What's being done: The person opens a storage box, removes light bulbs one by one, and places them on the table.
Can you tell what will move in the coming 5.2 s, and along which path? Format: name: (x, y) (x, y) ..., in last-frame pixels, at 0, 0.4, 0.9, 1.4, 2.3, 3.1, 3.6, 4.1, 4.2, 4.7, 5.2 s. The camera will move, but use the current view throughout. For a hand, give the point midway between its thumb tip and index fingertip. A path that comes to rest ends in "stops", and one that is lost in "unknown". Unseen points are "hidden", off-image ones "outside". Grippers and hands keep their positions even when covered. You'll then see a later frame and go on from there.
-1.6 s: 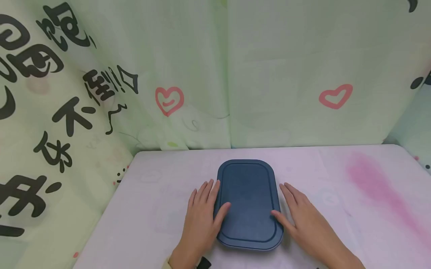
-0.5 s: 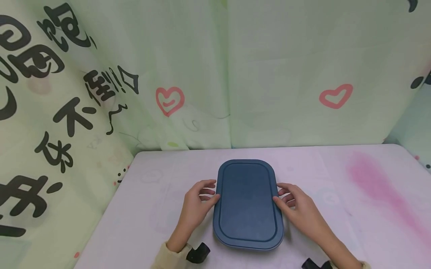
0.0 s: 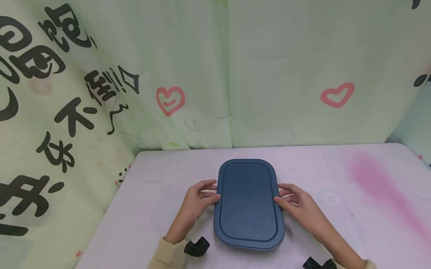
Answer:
dark blue box lid: (249, 203) (248, 202) (248, 202) (248, 202) (247, 200) (230, 198) (217, 197) (207, 200) (204, 200) (196, 201) (189, 199)
left hand: (225, 187) (225, 188) (226, 187) (225, 187) (223, 186) (208, 184) (198, 185) (188, 187) (187, 188) (180, 188) (175, 188)
right hand: (279, 190) (279, 189) (279, 189) (279, 189) (279, 187) (263, 187) (251, 187) (241, 189) (239, 190) (230, 189) (222, 188)

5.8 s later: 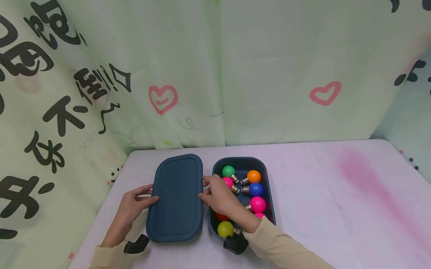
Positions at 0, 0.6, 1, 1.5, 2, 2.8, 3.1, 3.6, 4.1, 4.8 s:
dark blue box lid: (176, 197) (172, 200) (170, 201) (169, 204) stops
left hand: (163, 189) (161, 194) (159, 195) (159, 196) (157, 197) (168, 188) (180, 185) (199, 183) (211, 186) (218, 189)
right hand: (207, 186) (198, 193) (198, 195) (198, 201) (196, 203) (199, 189) (205, 188) (219, 185) (233, 183) (238, 181)

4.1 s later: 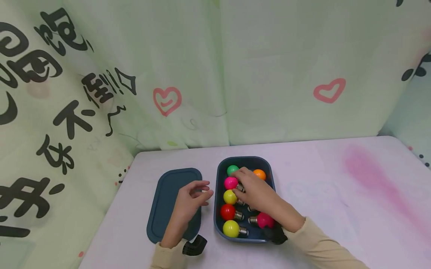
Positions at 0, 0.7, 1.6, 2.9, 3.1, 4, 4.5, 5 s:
green light bulb: (233, 171) (233, 171) (234, 172) (234, 172) (235, 170) (256, 164) (267, 166) (277, 165)
right hand: (237, 183) (243, 181) (240, 171) (239, 169) (240, 168) (261, 164) (272, 165) (282, 164)

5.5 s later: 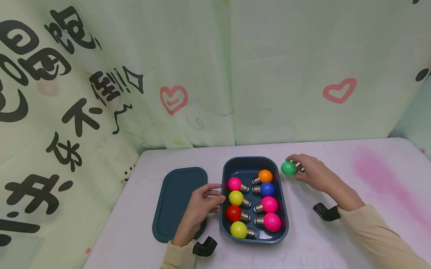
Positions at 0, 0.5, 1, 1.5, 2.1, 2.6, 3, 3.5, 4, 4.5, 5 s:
pink light bulb: (236, 185) (236, 185) (236, 185) (236, 185) (236, 185) (236, 185) (236, 185) (236, 184) (236, 184) (237, 180) (245, 177)
right hand: (295, 168) (295, 169) (296, 169) (293, 165) (268, 168) (252, 176) (243, 181) (240, 182) (239, 182) (241, 179) (250, 176)

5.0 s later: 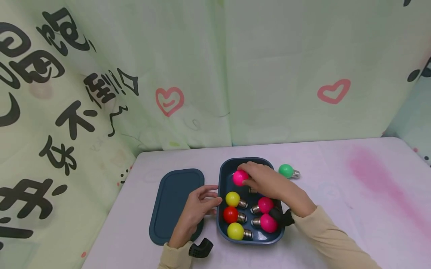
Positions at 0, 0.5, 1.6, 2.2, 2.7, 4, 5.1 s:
pink light bulb: (242, 178) (253, 177) (279, 175) (288, 178) (289, 183) (289, 186) hidden
right hand: (246, 177) (256, 178) (282, 177) (290, 180) (291, 185) (286, 180) (263, 180)

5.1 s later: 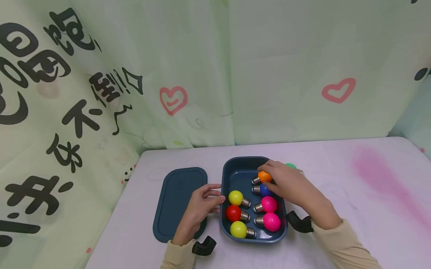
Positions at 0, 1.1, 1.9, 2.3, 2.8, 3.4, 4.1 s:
yellow light bulb: (238, 199) (238, 199) (236, 197) (235, 196) (240, 193) (256, 189) (277, 189)
right hand: (266, 179) (244, 191) (238, 195) (237, 194) (243, 192) (257, 190) (277, 191)

